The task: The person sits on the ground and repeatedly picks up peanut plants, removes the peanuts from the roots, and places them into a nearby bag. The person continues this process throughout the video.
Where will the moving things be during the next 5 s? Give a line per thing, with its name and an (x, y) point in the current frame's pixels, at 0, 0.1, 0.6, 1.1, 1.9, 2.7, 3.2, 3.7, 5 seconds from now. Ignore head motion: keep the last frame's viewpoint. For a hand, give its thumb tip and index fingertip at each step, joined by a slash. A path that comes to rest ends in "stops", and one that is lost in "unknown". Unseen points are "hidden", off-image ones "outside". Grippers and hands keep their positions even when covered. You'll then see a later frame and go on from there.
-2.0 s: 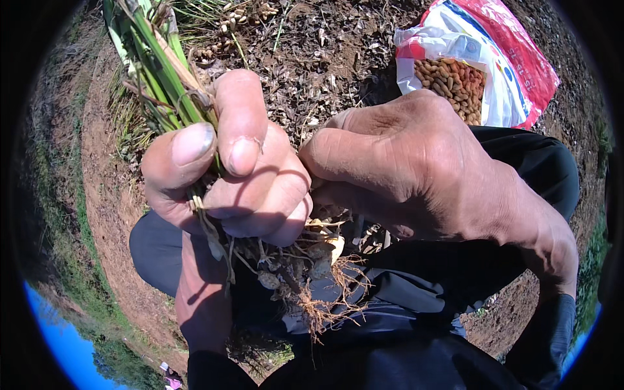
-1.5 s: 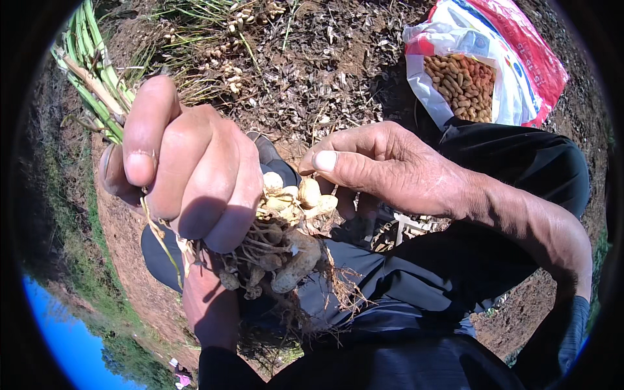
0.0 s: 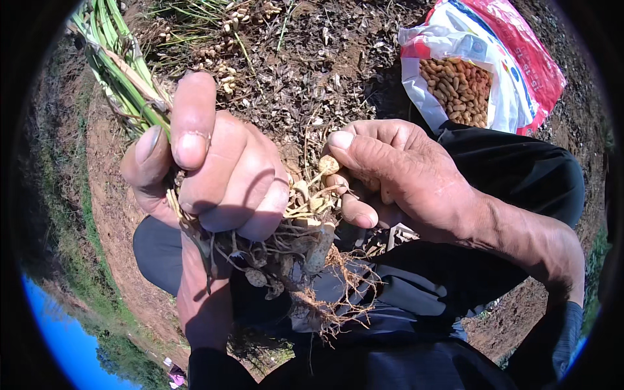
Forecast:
uprooted peanut plant: (219, 195) (205, 195) (195, 176) (222, 177) (205, 191) (209, 179) (239, 162) (271, 158) (257, 134)
peanut pod: (329, 165) (383, 85) hidden hidden hidden hidden hidden hidden hidden
handful of peanut pods: hidden hidden hidden hidden (336, 176) (365, 163) (352, 195) (382, 172) hidden
left hand: (145, 144)/(174, 153) (124, 151)/(158, 176) (133, 111)/(159, 97) (169, 88)/(198, 87) (142, 101)/(156, 107) (163, 87)/(173, 99) (201, 66)/(219, 76) (233, 66)/(251, 79) (196, 54)/(222, 70)
right hand: (333, 133)/(336, 174) (390, 72)/(383, 93) (459, 87)/(456, 80) (328, 234)/(314, 183) (329, 190)/(321, 182) (363, 169)/(361, 168) (325, 221)/(323, 192) (355, 180)/(345, 179) (328, 209)/(292, 165)

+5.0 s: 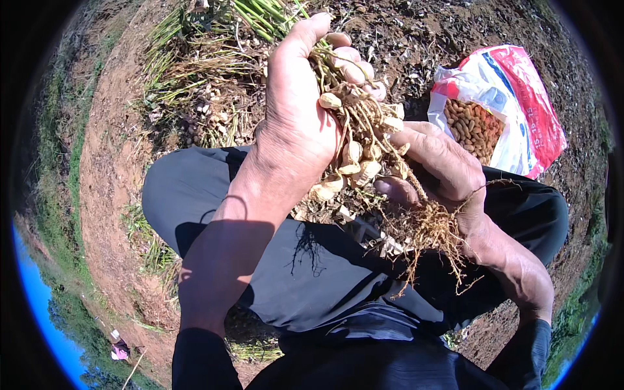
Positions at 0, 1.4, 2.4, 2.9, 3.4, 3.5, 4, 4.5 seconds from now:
uprooted peanut plant: (346, 102) hidden outside outside (206, 36) (179, 39) (226, 22) (251, 29)
handful of peanut pods: hidden hidden hidden hidden (486, 53) (505, 52) hidden hidden
right hand: (385, 184)/(382, 132) (449, 30)/outside (352, 79)/(361, 33) (396, 54)/(393, 31) (493, 7)/(468, 29) (517, 21)/(493, 35) (340, 119)/(336, 91) (325, 139)/(339, 99)

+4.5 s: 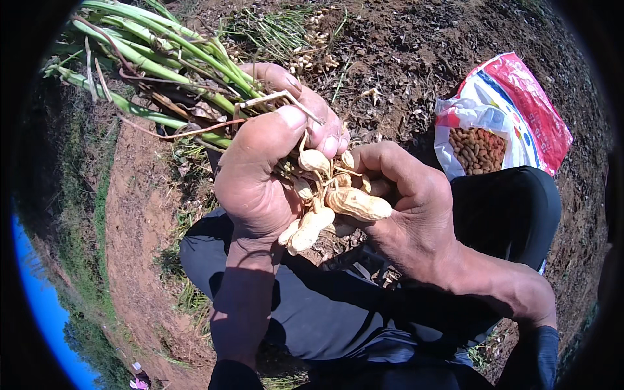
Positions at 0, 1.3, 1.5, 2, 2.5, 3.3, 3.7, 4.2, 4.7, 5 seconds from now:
uprooted peanut plant: (273, 141) (262, 131) (281, 127) (301, 124) (267, 136) (308, 141) (312, 144) (321, 142) (271, 146) (288, 145)
handful of peanut pods: hidden (384, 151) (389, 153) (400, 158) (408, 184) (382, 187) (378, 197) (399, 188) hidden hidden
left hand: (271, 104)/(290, 72) (248, 88)/(259, 73) (281, 88)/(285, 72) (310, 96)/(329, 124) (264, 96)/(269, 111) (318, 110)/(331, 131) (327, 118)/(334, 134) (337, 108)/(345, 130) (263, 103)/(266, 115) (279, 94)/(288, 105)
right hand: (336, 201)/(345, 167) (399, 148)/(365, 134) (362, 144)/(353, 157) (394, 109)/(395, 137) (396, 132)/(382, 165) (351, 215)/(345, 156) (352, 217)/(352, 180) (382, 198)/(393, 186) (437, 182)/(442, 181) (490, 142)/(496, 128)

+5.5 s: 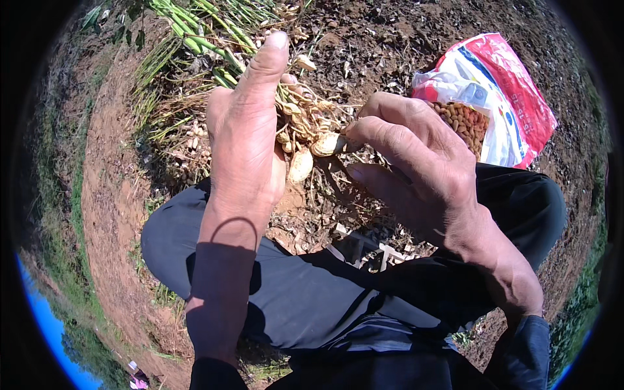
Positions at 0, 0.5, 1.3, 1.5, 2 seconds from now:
uprooted peanut plant: (273, 102) (297, 106) (314, 132) (319, 135) (276, 122)
peanut pod: hidden (363, 136) (380, 131) (385, 129) (394, 134)
left hand: (282, 39)/(317, 52) (320, 69)/(332, 79) (333, 84)/(339, 105) (338, 95)/(345, 112) (289, 73)/(281, 92)
right hand: (365, 170)/(361, 132) (355, 151)/(357, 108) (359, 140)/(362, 117) (363, 143)/(363, 129) (378, 136)/(363, 141)

